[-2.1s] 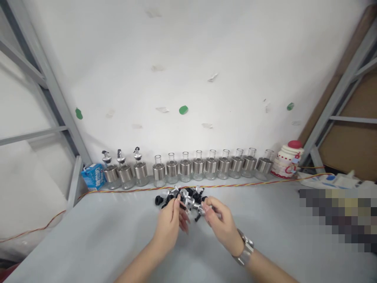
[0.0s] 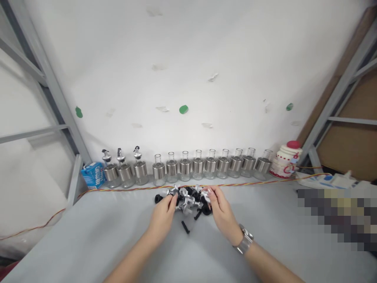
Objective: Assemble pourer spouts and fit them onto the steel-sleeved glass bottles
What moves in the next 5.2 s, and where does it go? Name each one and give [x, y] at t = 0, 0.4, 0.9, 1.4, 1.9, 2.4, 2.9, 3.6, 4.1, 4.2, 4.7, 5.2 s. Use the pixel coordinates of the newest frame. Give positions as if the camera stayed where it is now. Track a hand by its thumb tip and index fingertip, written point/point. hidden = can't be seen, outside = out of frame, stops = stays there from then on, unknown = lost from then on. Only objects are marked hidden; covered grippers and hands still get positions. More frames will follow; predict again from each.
steel-sleeved glass bottle: [140, 171] [140, 171] [140, 171] [141, 171] [142, 172] [173, 193] [195, 234] [193, 233] [200, 232] [197, 232] [196, 233] [189, 231]
silver and black pourer spout: [137, 153] [137, 153] [137, 153] [137, 154] [139, 156] [149, 156] [175, 192] [172, 190] [175, 189] [175, 189] [172, 189] [172, 190]
left hand: [178, 198]/[174, 208] [175, 196]/[173, 203] [146, 175]/[140, 170] [145, 162]/[135, 156] [146, 163]/[139, 161] [162, 171]/[157, 164] [173, 186]/[181, 180] [176, 189]/[180, 181] [175, 189]/[182, 181] [175, 188]/[182, 181] [175, 188]/[183, 184] [178, 189]/[179, 182]
right hand: [209, 192]/[203, 191] [197, 197]/[195, 196] [193, 203]/[190, 189] [198, 207]/[191, 201] [197, 209]/[190, 204] [200, 203]/[191, 194] [200, 245]/[182, 236] [190, 249]/[184, 233] [205, 233]/[189, 248] [201, 236]/[187, 243] [198, 239]/[184, 244] [185, 245]/[183, 230]

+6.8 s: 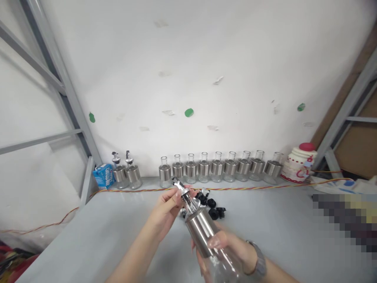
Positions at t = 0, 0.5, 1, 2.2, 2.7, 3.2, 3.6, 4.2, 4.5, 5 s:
steel-sleeved glass bottle: [205, 236] [205, 238] [198, 232] [201, 234] [201, 237] [207, 234] [203, 231] [205, 225] [202, 213] [176, 190]
silver and black pourer spout: [182, 189] [180, 193] [178, 191] [172, 194] [172, 194] [173, 192] [158, 188] [176, 202] [184, 209] [158, 189]
black rubber spout stopper: [187, 198] [185, 200] hidden hidden hidden [179, 201] [165, 194] hidden hidden hidden
left hand: [182, 192]/[190, 188] [184, 193]/[190, 187] [184, 190]/[188, 192] [182, 189]/[184, 192] [183, 190]/[182, 191] [180, 187]/[183, 191] [167, 182]/[167, 186] [195, 203]/[194, 198] [208, 226]/[200, 205] [179, 190]/[170, 185]
right hand: [209, 244]/[193, 245] [209, 242]/[192, 249] [194, 246]/[193, 232] [198, 251]/[197, 234] [199, 252]/[196, 236] [208, 240]/[201, 243] [200, 244]/[198, 229] [197, 239]/[194, 212] [199, 229]/[199, 203] [201, 220]/[210, 187]

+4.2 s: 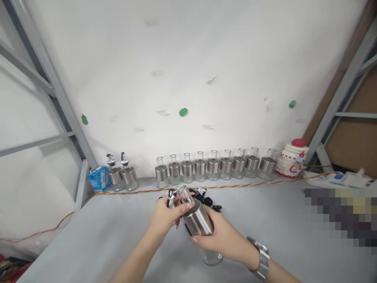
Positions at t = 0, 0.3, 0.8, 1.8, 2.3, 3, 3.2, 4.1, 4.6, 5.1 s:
steel-sleeved glass bottle: [200, 224] [197, 212] [171, 190] [147, 173] stops
silver and black pourer spout: [172, 202] [180, 209] [153, 190] [141, 172] [138, 177] [188, 213] [192, 217] [200, 218] stops
black rubber spout stopper: hidden hidden hidden hidden hidden [184, 222] [188, 227] [198, 219] [196, 218] hidden
left hand: [191, 202]/[190, 197] [203, 225]/[196, 204] [174, 190]/[166, 185] [155, 171]/[145, 177] [149, 173]/[140, 171] [194, 220]/[191, 201] [194, 224]/[194, 205] [198, 226]/[197, 222] [194, 218]/[195, 224] [193, 214]/[195, 224]
right hand: [193, 238]/[190, 212] [195, 228]/[195, 202] [197, 219]/[206, 186] [205, 209]/[202, 196] [204, 209]/[200, 199] [205, 203]/[199, 211] [198, 210]/[202, 218] [198, 202]/[206, 221] [199, 203]/[207, 225] [198, 205]/[212, 229]

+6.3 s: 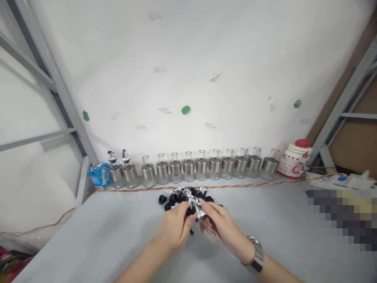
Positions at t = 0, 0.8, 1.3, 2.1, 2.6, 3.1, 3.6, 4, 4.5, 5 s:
silver and black pourer spout: [199, 211] [202, 207] [202, 204] [198, 214] [199, 214] [193, 215] [193, 219] [193, 218] [189, 217] [193, 216]
black rubber spout stopper: [191, 211] [175, 198] [172, 199] hidden hidden hidden hidden hidden hidden hidden
left hand: [192, 215]/[192, 212] [173, 189]/[175, 205] [179, 197]/[174, 195] [200, 225]/[201, 219] [199, 216]/[203, 227] [187, 202]/[197, 215] [188, 204]/[196, 220] [191, 208]/[194, 220] [184, 196]/[190, 219] [189, 205]/[194, 218]
right hand: [203, 199]/[207, 217] [208, 206]/[212, 217] [206, 194]/[211, 212] [203, 205]/[206, 217] [201, 206]/[204, 218] [199, 211]/[196, 202] [194, 215]/[198, 212] [194, 215]/[193, 211] [191, 210]/[197, 216] [195, 211]/[195, 215]

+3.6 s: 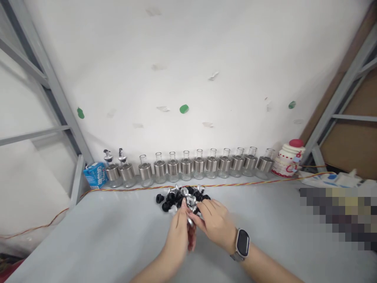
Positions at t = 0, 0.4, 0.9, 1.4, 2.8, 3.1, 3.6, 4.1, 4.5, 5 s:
silver and black pourer spout: [191, 218] [191, 217] [187, 216] [191, 215] [193, 207] [194, 208] [192, 212] [194, 209] [191, 204] [193, 205]
left hand: [186, 203]/[194, 219] [189, 207]/[192, 219] [182, 196]/[188, 218] [187, 204]/[192, 217] [190, 206]/[196, 220] [191, 206]/[196, 221] [186, 194]/[192, 213] [192, 203]/[196, 217] stops
right hand: [192, 214]/[196, 211] [192, 214]/[190, 210] [189, 209]/[195, 214] [193, 210]/[193, 214] [197, 208]/[196, 212] [198, 209]/[195, 212] [193, 211]/[195, 210] [196, 210]/[197, 215] [196, 206]/[192, 205] [198, 207]/[193, 201]

